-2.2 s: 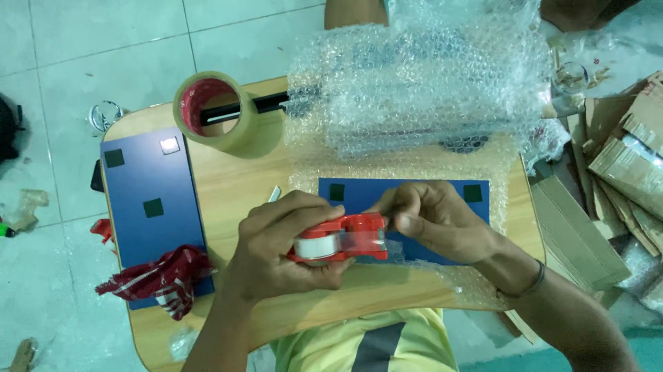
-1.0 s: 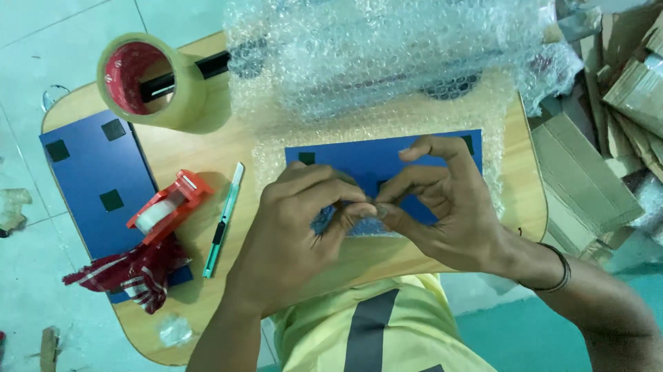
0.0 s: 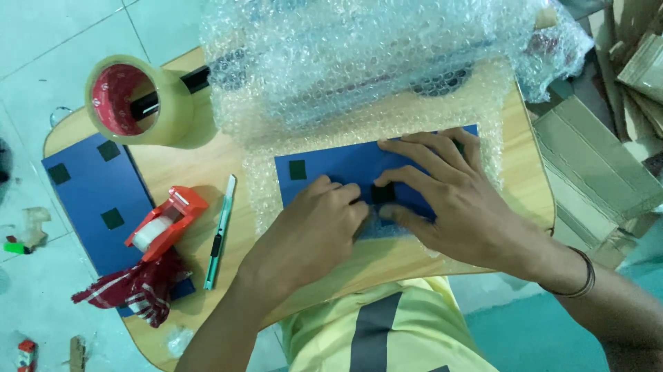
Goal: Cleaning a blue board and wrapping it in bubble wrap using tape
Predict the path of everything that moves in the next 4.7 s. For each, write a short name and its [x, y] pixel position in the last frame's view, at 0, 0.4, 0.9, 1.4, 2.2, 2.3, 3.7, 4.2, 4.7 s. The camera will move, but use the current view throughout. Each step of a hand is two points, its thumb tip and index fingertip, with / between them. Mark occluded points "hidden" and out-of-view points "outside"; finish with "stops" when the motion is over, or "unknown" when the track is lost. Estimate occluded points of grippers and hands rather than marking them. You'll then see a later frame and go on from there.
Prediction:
red tape dispenser: [167, 223] [167, 223] [167, 223] [167, 223] [167, 223] [167, 223] [344, 232] [369, 232] [380, 226]
piece of clear tape: [368, 210] [364, 210] [359, 207] [352, 206] [352, 206] [352, 206] hidden hidden hidden
bubble wrap sheet: [373, 131] [371, 129] [368, 129] [367, 124] [366, 113] [364, 116] [355, 129] stops
left hand: [350, 222]/[351, 226] [343, 212]/[357, 201] [350, 195]/[339, 177] [357, 199]/[347, 172] [333, 198]/[315, 185] [294, 214]/[273, 193] [317, 263]/[321, 220] [340, 259]/[354, 213] [351, 248]/[365, 208]
right hand: [385, 212]/[387, 188] [379, 244]/[384, 174] [383, 255]/[382, 168] [440, 292]/[398, 176] [434, 179]/[428, 149] [442, 168]/[436, 147] [444, 228]/[440, 224] [426, 236]/[425, 220] [388, 256]/[398, 214]

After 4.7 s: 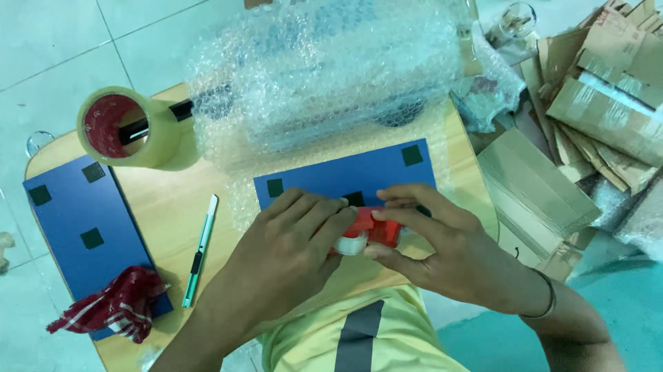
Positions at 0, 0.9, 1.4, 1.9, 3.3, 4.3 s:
red tape dispenser: [363, 231] [352, 228] [351, 231] [350, 237] [347, 255] [161, 210]
left hand: [337, 251]/[349, 214] [322, 257]/[341, 210] [319, 257]/[340, 212] [316, 259]/[340, 214] [313, 276]/[340, 226] [106, 290]/[107, 239]
right hand: [370, 258]/[378, 220] [404, 253]/[423, 256] [404, 255]/[426, 255] [407, 257]/[429, 259] [404, 271]/[418, 263] [414, 249]/[424, 241]

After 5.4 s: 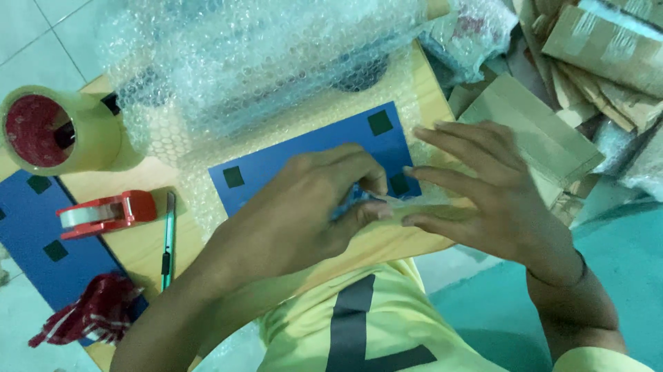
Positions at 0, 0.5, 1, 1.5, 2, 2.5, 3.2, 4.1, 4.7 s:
piece of clear tape: [385, 199] [388, 185] [386, 174] [384, 169] [383, 167] [384, 174] [386, 173] hidden hidden
left hand: [381, 213]/[377, 195] [371, 184]/[368, 186] [363, 171]/[368, 161] [372, 166]/[358, 149] [375, 163]/[363, 147] [375, 173]/[368, 142] [380, 175]/[369, 134] [152, 213]/[142, 171] [250, 266]/[247, 237]
right hand: [407, 226]/[411, 176] [400, 194]/[391, 141] [395, 199]/[393, 127] [391, 200]/[397, 118] [390, 201]/[398, 116] [389, 198]/[397, 111] [391, 201]/[397, 110] [431, 136]/[427, 123] [412, 238]/[395, 176]

